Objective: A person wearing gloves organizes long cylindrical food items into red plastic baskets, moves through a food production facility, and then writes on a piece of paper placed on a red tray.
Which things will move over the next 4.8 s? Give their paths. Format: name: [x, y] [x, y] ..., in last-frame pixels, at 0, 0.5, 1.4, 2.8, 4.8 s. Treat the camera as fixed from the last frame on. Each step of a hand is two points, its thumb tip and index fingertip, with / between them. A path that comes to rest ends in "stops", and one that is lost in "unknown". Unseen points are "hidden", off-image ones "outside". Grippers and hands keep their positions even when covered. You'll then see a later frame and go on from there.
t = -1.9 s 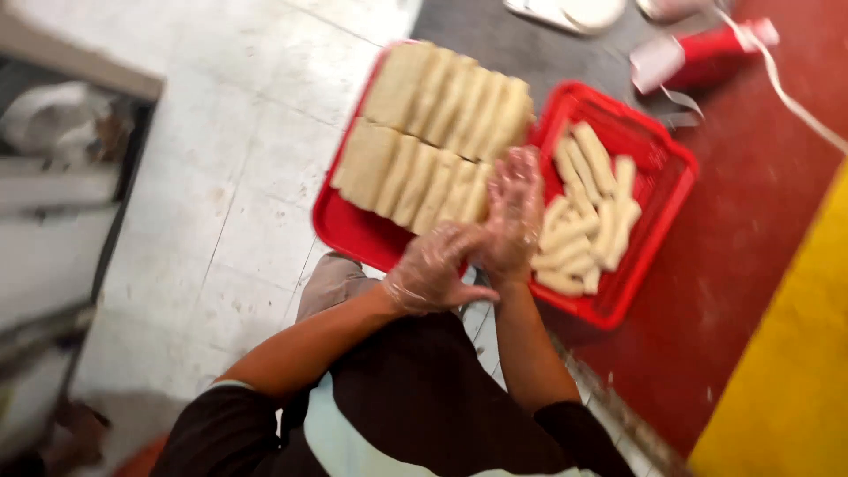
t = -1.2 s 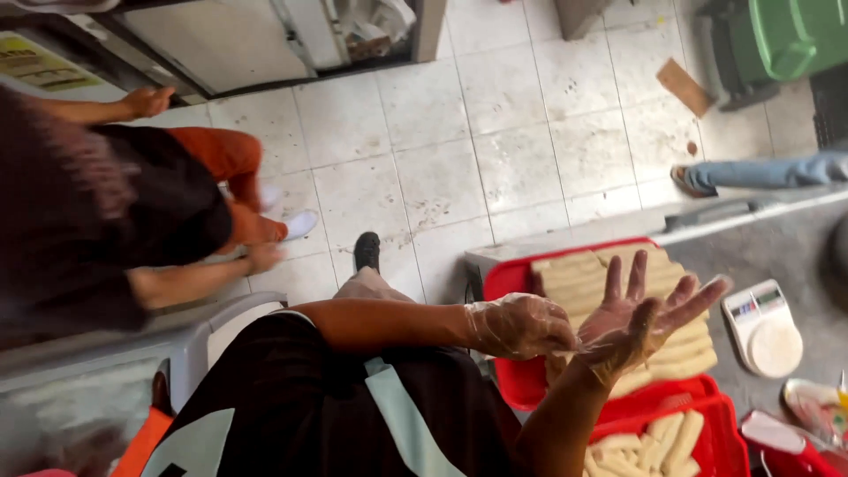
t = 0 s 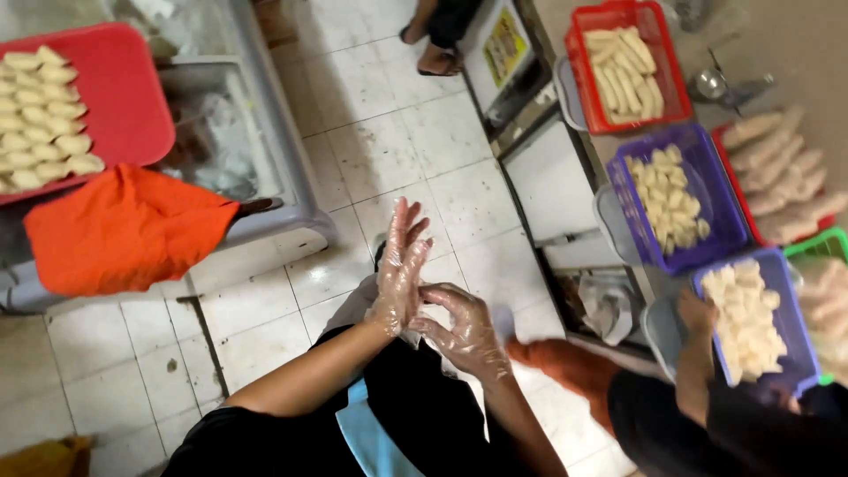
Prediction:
left hand: [423, 243]/[402, 198] [334, 73]/[303, 56] outside outside outside
right hand: [407, 320]/[412, 294] [358, 137]/[359, 137] outside outside unknown

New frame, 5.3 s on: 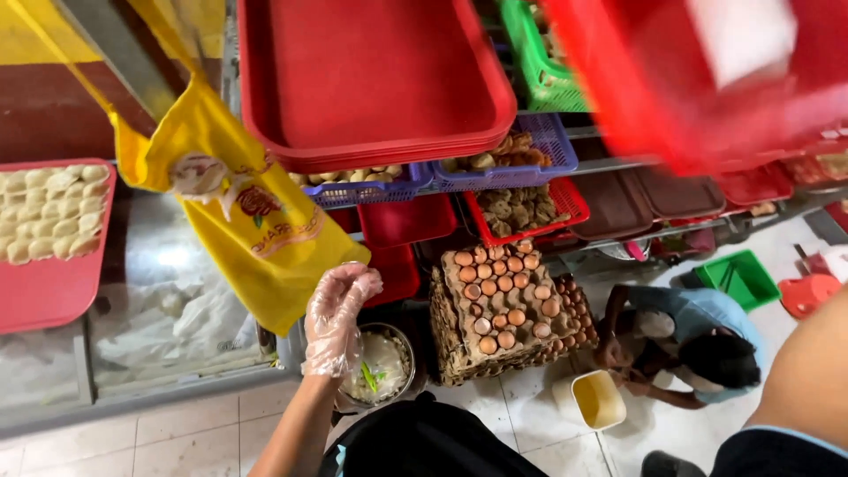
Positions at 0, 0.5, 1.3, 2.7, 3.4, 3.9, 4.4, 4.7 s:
red plastic tray with papers: hidden [542, 263] [444, 284] [430, 254] [434, 264] [437, 275] [430, 277] [427, 278]
black pen: hidden [608, 292] [453, 308] [401, 211] [399, 240] [406, 256] [395, 261] [387, 263]
left hand: [365, 280]/[361, 268] [370, 394]/[419, 291] [400, 340]/[394, 300] [396, 278]/[385, 259] [390, 297]/[383, 274] [395, 312]/[385, 283] [386, 316]/[376, 283] [381, 316]/[371, 283]

